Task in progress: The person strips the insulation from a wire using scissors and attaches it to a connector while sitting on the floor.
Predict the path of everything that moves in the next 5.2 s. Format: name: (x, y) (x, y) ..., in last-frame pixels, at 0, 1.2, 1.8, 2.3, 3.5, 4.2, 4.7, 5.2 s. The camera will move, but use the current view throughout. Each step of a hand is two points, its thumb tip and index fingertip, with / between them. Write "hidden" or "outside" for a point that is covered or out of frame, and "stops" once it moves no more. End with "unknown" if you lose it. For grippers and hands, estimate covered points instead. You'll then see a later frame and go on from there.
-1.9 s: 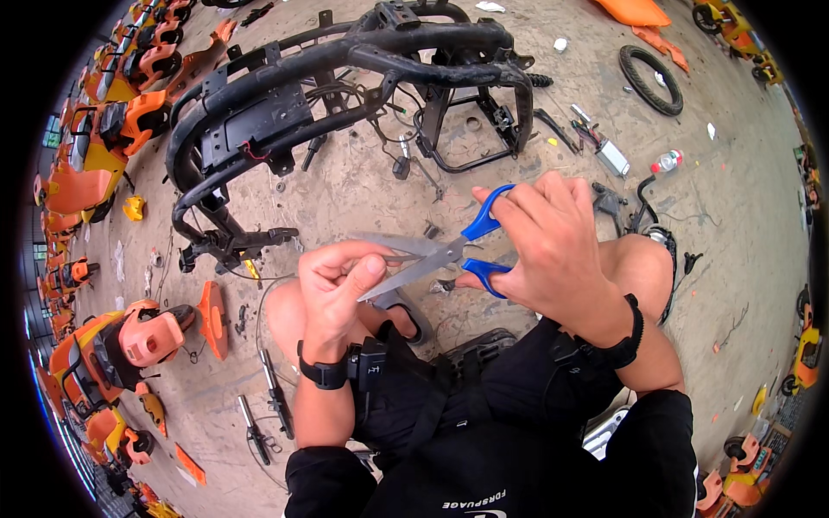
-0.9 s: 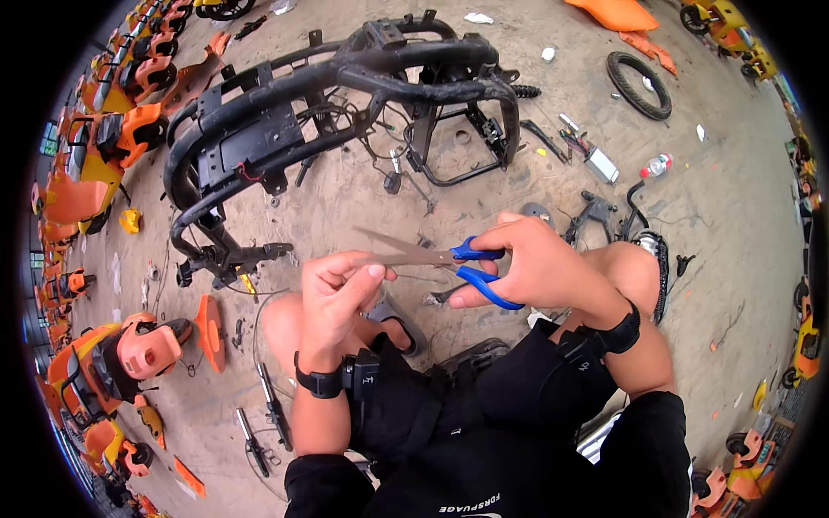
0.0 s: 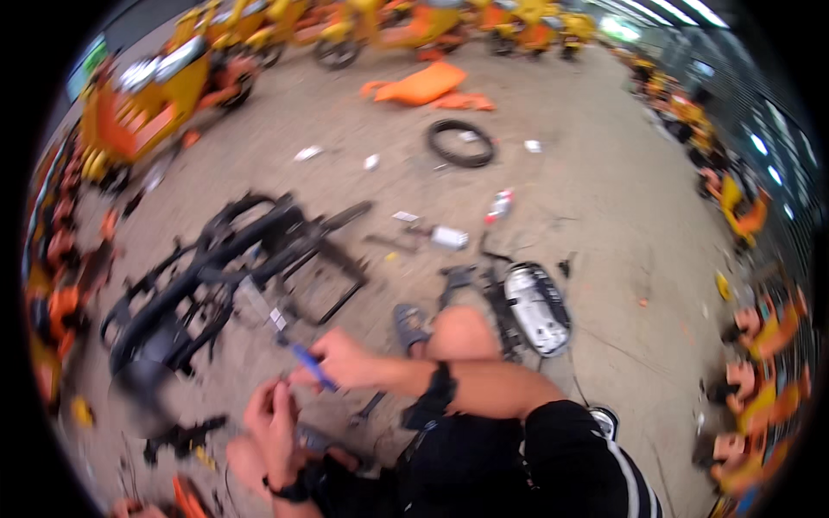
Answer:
blue-handled scissors: (285, 339) (306, 352) (316, 339) (292, 353) (300, 336) (299, 344) (311, 373) (311, 381)
left hand: (283, 385)/(287, 380) (273, 379)/(283, 369) (289, 389)/(297, 386) (290, 391)/(291, 387) (282, 381)/(276, 370) (265, 379)/(255, 368) (275, 386)/(267, 368) (266, 383)/(262, 367)
right hand: (295, 376)/(311, 382) (301, 391)/(313, 395) (306, 383)/(304, 373) (299, 386)/(301, 380) (291, 372)/(297, 382) (287, 376)/(294, 387) (327, 397)/(342, 376) (331, 390)/(327, 362)

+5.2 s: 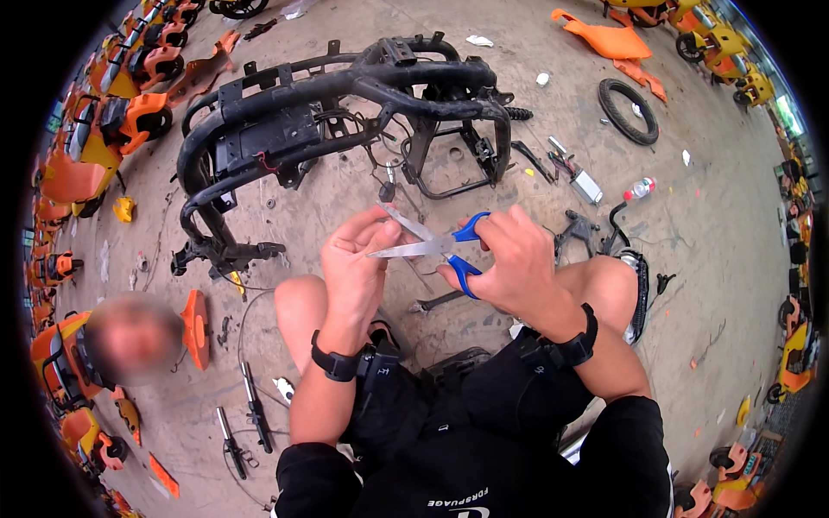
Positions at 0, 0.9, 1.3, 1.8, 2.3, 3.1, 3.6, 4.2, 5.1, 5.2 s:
blue-handled scissors: (440, 245) (440, 244) (439, 245) (439, 249) (440, 247) (447, 239) (446, 240) (445, 237) (481, 210) (483, 201)
thin dark wire: (404, 233) (406, 232) (405, 232) (404, 237) (404, 239) (406, 231) (404, 232) (401, 237) (433, 245) (433, 243)
left hand: (391, 224)/(393, 205) (387, 226)/(389, 210) (387, 227)/(392, 214) (387, 229)/(393, 218) (388, 231)/(393, 217) (387, 226)/(390, 209) (389, 229)/(385, 209) (388, 233)/(385, 207) (420, 237)/(418, 225) (421, 237)/(418, 224)
right hand: (456, 265)/(473, 233) (452, 268)/(471, 217) (450, 272)/(471, 222) (450, 269)/(473, 226) (456, 265)/(479, 234) (457, 272)/(471, 219) (461, 257)/(478, 218) (466, 259)/(489, 245) (448, 246)/(446, 245) (447, 242)/(447, 248)

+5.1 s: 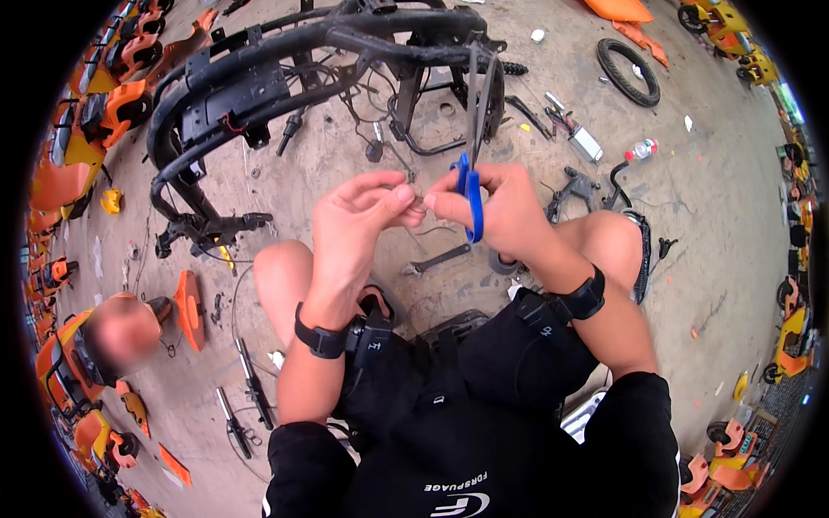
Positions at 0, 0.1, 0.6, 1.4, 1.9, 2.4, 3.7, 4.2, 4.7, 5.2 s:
blue-handled scissors: (471, 158) (474, 148) (470, 142) (442, 194) (441, 191) (442, 195) (437, 203) (436, 191) (427, 191) (419, 202)
thin dark wire: (418, 199) (419, 197) (412, 197) (394, 187) (394, 185) (396, 191) (386, 183) (384, 174) (384, 177) (381, 187)
left hand: (404, 191)/(401, 178) (405, 190)/(401, 177) (396, 188)/(395, 175) (378, 178)/(382, 169) (376, 177)/(381, 164) (381, 184)/(381, 160) (372, 180)/(371, 153) (385, 185)/(370, 160) (398, 193)/(390, 204) (372, 187)/(351, 224)
right hand: (435, 199)/(434, 199) (434, 195)/(434, 202) (436, 188)/(447, 196) (466, 211)/(483, 185) (468, 210)/(481, 180) (470, 208)/(478, 181) (439, 243)/(476, 239) (437, 228)/(477, 222) (427, 228)/(462, 217) (422, 244)/(456, 238)

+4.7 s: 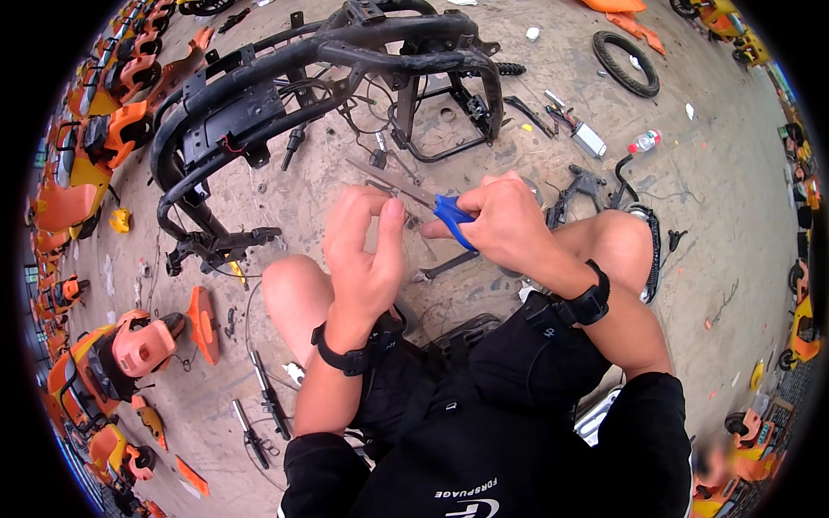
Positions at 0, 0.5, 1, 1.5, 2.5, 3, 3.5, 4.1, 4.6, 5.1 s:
thin dark wire: (383, 189) (380, 200) (381, 195) (390, 189) (385, 194) (380, 200) (372, 192) (382, 205) stops
left hand: (397, 204)/(391, 216) (371, 200)/(353, 237) (365, 202)/(354, 238) (378, 195)/(396, 193) (383, 201)/(388, 197) (374, 204)/(378, 208) (358, 209)/(367, 215) (378, 211)/(385, 213) (382, 217)/(388, 205) (383, 215)/(386, 203)
right hand: (430, 237)/(465, 224) (425, 253)/(460, 245) (425, 235)/(456, 232) (438, 211)/(469, 199) (434, 242)/(460, 207) (435, 243)/(466, 216) (436, 264)/(472, 253) (440, 249)/(470, 211) (453, 235)/(485, 208) (458, 234)/(489, 212)

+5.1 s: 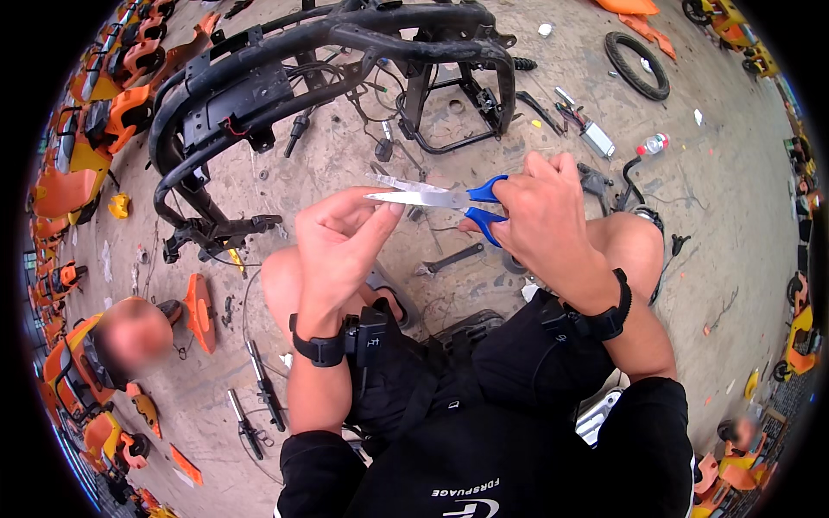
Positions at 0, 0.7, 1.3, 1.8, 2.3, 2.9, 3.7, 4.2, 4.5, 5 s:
blue-handled scissors: (455, 199) (447, 221) (441, 216) (443, 216) (450, 207) (479, 199) (462, 218) stops
thin dark wire: (400, 197) (378, 178) (379, 171) (379, 174) (395, 180) (398, 203) (410, 220) (408, 220) stops
left hand: (395, 206)/(398, 193) (383, 197)/(389, 190) (382, 184)/(387, 181) (374, 191)/(384, 191) (393, 200)/(397, 174) (384, 214)/(385, 205) (390, 233)/(392, 229) (384, 228)/(390, 224) (382, 225)/(387, 222) (377, 225)/(384, 223)
right hand: (470, 229)/(503, 208) (442, 267)/(486, 272) (433, 260)/(474, 272) (439, 260)/(481, 270) (451, 267)/(479, 272) (503, 238)/(526, 191) (500, 231)/(516, 198) (501, 232)/(520, 205) (483, 243)/(509, 205) (482, 240)/(512, 204)

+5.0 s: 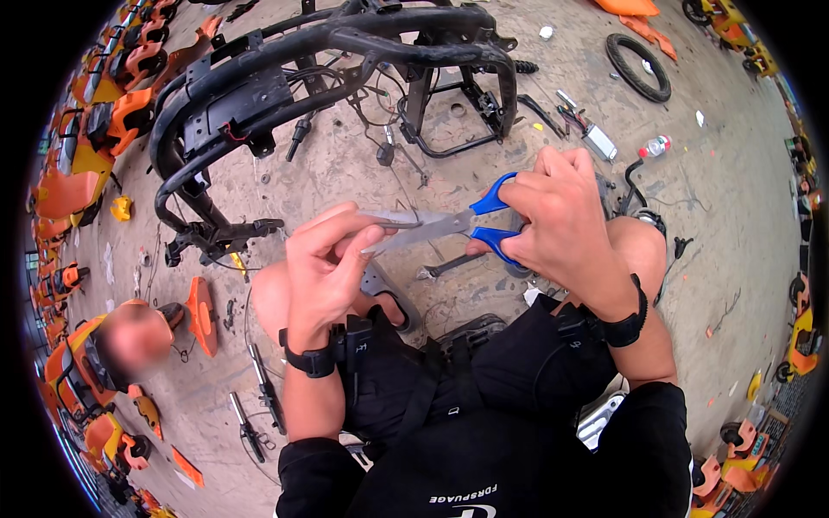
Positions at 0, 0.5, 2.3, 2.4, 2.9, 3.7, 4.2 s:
right hand: (482, 246)/(512, 209) (483, 248)/(502, 200) (466, 267)/(484, 202) (466, 267)/(481, 197) (469, 269)/(482, 200) (481, 256)/(496, 200) (477, 253)/(493, 199)

